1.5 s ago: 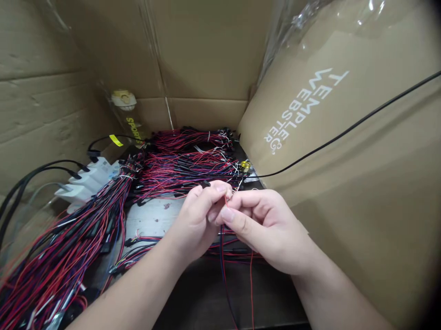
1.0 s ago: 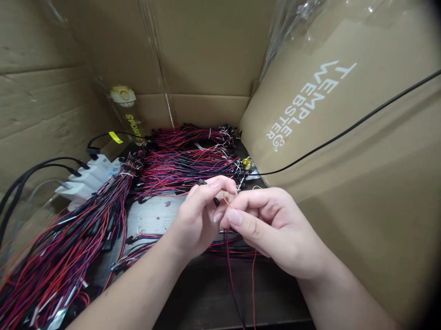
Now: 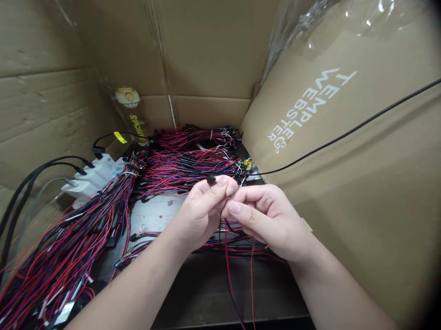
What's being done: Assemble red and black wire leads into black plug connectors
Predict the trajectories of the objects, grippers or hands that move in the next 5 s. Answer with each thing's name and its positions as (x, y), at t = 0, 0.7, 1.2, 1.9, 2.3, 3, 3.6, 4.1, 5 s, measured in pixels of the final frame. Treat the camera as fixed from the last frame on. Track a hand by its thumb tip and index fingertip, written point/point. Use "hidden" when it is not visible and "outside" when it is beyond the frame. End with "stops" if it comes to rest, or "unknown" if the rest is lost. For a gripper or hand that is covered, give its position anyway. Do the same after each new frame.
red and black wire harness with black plug: (227, 247) (224, 250) (226, 257) (222, 261) (218, 255) (215, 265) stops
left hand: (237, 175)/(231, 199) (237, 182)/(226, 196) (229, 186)/(237, 192) (232, 190)/(227, 199) (228, 180)/(223, 193) (232, 199)/(220, 210) (238, 214)/(224, 222) (237, 204)/(224, 214) (229, 214)/(221, 223)
right hand: (222, 211)/(229, 221) (223, 209)/(226, 217) (229, 201)/(222, 218) (223, 210)/(222, 215) (222, 195)/(224, 203) (226, 218)/(225, 217) (233, 225)/(237, 229) (236, 218)/(237, 222) (231, 219)/(229, 223)

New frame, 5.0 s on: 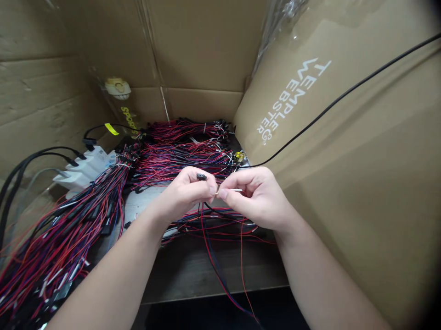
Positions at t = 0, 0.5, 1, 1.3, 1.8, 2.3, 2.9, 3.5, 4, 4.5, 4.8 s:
left hand: (217, 194)/(209, 203) (214, 191)/(208, 201) (213, 190)/(207, 199) (213, 189)/(212, 197) (215, 187)/(211, 196) (211, 182)/(199, 193) (209, 184)/(203, 192) (209, 178)/(210, 186) (208, 176)/(206, 186) (211, 174)/(202, 185) (212, 173)/(204, 188)
right hand: (218, 198)/(216, 202) (217, 193)/(217, 203) (214, 192)/(216, 202) (215, 190)/(220, 197) (215, 190)/(218, 199) (221, 188)/(221, 193) (211, 194)/(216, 192) (210, 186)/(215, 187) (216, 183)/(220, 188) (211, 183)/(210, 182) (212, 183)/(211, 179)

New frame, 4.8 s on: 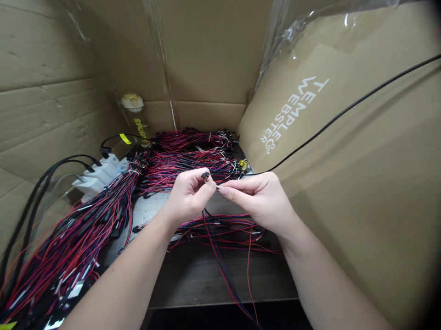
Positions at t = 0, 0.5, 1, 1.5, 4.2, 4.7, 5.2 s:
red and black wire harness with black plug: (211, 238) (211, 238) (224, 237) (243, 228) hidden hidden hidden
left hand: (217, 181)/(209, 194) (206, 179)/(214, 192) (225, 183)/(226, 192) (249, 228)/(260, 216) (176, 170)/(178, 166) (175, 165)/(180, 162) (175, 163)/(180, 164)
right hand: (216, 191)/(215, 186) (222, 185)/(217, 194) (224, 181)/(218, 172) (263, 140)/(267, 146) unknown

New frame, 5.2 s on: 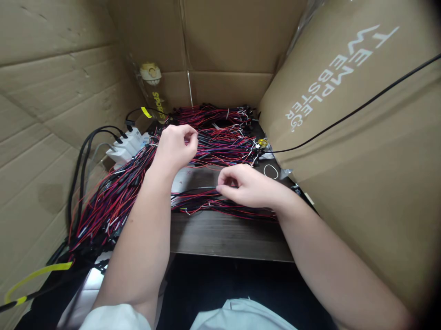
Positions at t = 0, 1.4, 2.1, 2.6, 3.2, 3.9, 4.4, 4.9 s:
red and black wire harness with black plug: hidden (203, 142) (206, 145) (201, 148) (198, 151) (169, 166) (177, 156) (188, 150)
red and black wire harness with black sleeve: hidden (234, 198) (234, 198) (238, 177) (264, 136) (267, 157) (232, 192) (232, 192)
left hand: (195, 137)/(199, 138) (164, 108)/(163, 116) (172, 111)/(173, 116) (157, 113)/(156, 126) (149, 118)/(148, 130) (118, 122)/(113, 136) (129, 122)/(127, 136) (130, 124)/(128, 130)
right hand: (221, 189)/(223, 193) (238, 189)/(234, 182) (235, 181)/(233, 184) (236, 179)/(235, 182) (283, 138)/(297, 150) (291, 139)/(295, 147) (266, 163)/(253, 164) (215, 203)/(218, 203)

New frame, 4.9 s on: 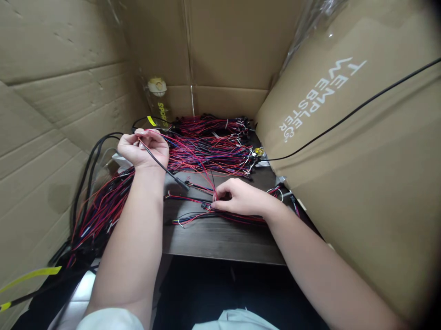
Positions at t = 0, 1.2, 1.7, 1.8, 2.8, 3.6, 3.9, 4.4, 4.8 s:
red and black wire harness with black plug: (189, 156) (197, 159) (199, 159) (201, 159) (208, 158) (226, 156) (232, 152) (229, 158) (229, 152)
left hand: (137, 131)/(135, 136) (141, 132)/(144, 141) (142, 137)/(141, 142) (143, 137)/(141, 142) (168, 130)/(179, 135) (193, 148)/(202, 151) (194, 152)/(206, 145) (188, 150)/(199, 140) (188, 146)/(198, 134)
right hand: (213, 206)/(216, 207) (233, 168)/(236, 171) (236, 167)/(237, 164) (237, 166)/(238, 166) (229, 173)/(230, 175) (238, 163)/(239, 165) (246, 160)/(247, 160) (253, 150)/(242, 165) (255, 156)/(251, 168)

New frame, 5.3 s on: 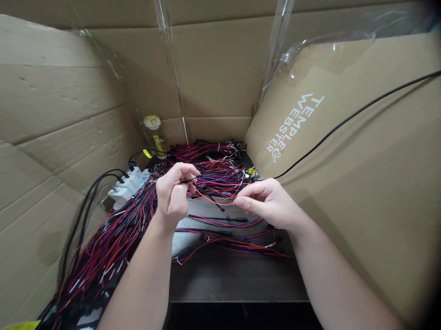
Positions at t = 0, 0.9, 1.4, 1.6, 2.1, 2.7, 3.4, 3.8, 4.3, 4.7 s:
red and black wire harness with black plug: (220, 191) (226, 188) (226, 195) (226, 203) (233, 198) (237, 200) (231, 193) (224, 189) (224, 187) (231, 192)
left hand: (185, 185)/(198, 176) (198, 190)/(209, 169) (198, 191)/(205, 171) (203, 185)/(208, 170) (219, 186)/(223, 167) (225, 186)/(229, 177) (220, 179)/(219, 172) (202, 175)/(200, 176) (201, 174)/(197, 178) unknown
right hand: (234, 201)/(236, 206) (239, 186)/(243, 197) (229, 195)/(231, 201) (229, 210)/(234, 217) (228, 202)/(244, 210) (233, 209)/(236, 215) (223, 198)/(227, 213) (225, 205)/(220, 176) (231, 192)/(235, 193) (243, 193)/(249, 195)

